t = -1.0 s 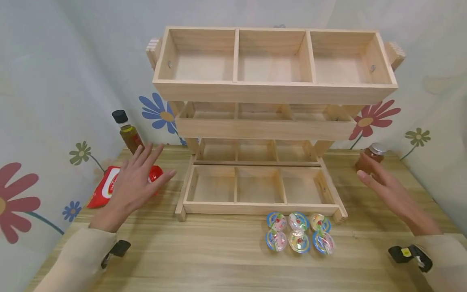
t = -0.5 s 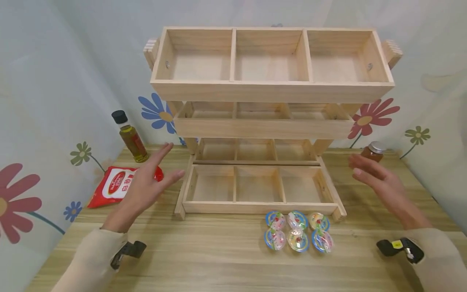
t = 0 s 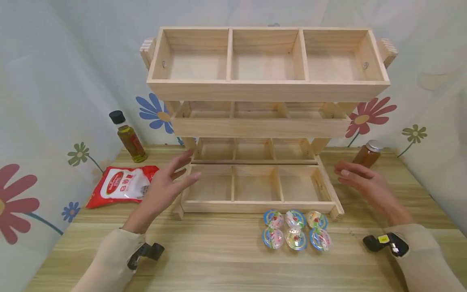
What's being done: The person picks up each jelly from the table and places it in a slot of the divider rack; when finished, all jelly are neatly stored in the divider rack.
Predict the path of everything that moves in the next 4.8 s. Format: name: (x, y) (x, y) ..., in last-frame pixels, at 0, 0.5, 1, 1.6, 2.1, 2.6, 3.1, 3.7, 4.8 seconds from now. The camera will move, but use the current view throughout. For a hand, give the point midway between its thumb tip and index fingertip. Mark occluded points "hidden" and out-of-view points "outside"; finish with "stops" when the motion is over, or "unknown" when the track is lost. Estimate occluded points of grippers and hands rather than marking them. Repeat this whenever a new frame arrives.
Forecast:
pink jelly cup: (273, 238) (273, 238) (273, 238) (273, 238) (273, 238) (274, 238) (274, 240) (276, 245) (276, 247)
left hand: (193, 162) (213, 170) (233, 181) (253, 203) (263, 222) (265, 233) (264, 234) (266, 237) (271, 245)
right hand: (331, 168) (323, 173) stops

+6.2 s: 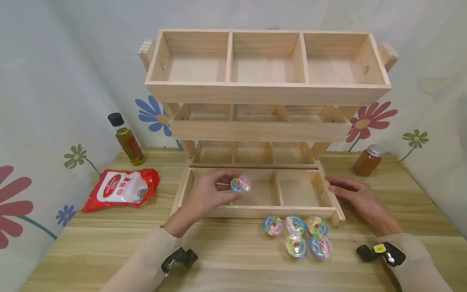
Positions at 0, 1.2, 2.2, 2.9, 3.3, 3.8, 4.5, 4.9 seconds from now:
pink jelly cup: (240, 185) (219, 176) stops
left hand: (237, 185) (217, 177) (219, 178) (219, 176) (224, 173) (263, 203) (275, 220) (273, 224)

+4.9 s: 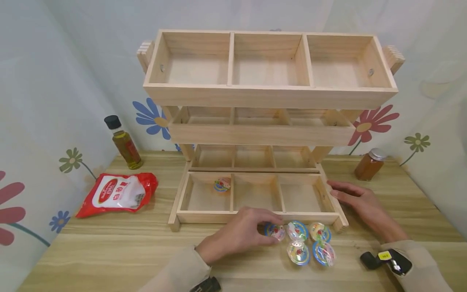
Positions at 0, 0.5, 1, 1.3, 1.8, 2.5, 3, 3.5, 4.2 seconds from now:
pink jelly cup: (275, 232) (275, 234) (274, 235) (275, 233) (269, 219) (233, 188) (222, 188) (218, 194) (219, 198)
left hand: (275, 230) (274, 231) (272, 234) (272, 231) (266, 219) (231, 189) (221, 187) (218, 194) (218, 199)

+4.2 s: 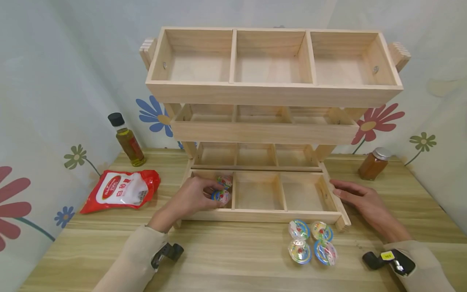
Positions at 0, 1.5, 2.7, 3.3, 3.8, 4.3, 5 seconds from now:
yellow jelly cup: (300, 251) (300, 251) (300, 251) (301, 251) (303, 255) (304, 257) (305, 262)
left hand: (219, 197) (219, 193) (297, 231) (298, 243) (297, 248) (298, 252) (299, 260)

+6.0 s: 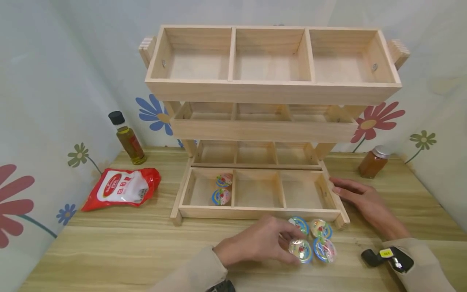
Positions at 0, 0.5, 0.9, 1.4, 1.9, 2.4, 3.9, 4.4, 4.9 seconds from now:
yellow jelly cup: (300, 251) (289, 219) (274, 192) (270, 184) (270, 182) (270, 182) hidden (269, 182) (269, 182)
left hand: (295, 248) (283, 219) (270, 192) (264, 183) (265, 181) (265, 181) (284, 197) (291, 209) (294, 217)

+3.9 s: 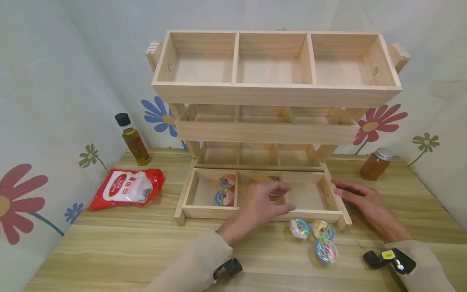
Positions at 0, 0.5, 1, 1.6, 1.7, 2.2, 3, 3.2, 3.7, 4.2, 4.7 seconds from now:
pale green jelly cup: (300, 228) (300, 228) (300, 228) (301, 228) (300, 229) (302, 230) (302, 231) (302, 232) (296, 219) (281, 194) (275, 196)
left hand: (286, 198) (293, 209) (295, 218) (296, 223) (295, 224) (297, 227) (297, 230) (297, 230) (292, 220) (278, 196) (272, 195)

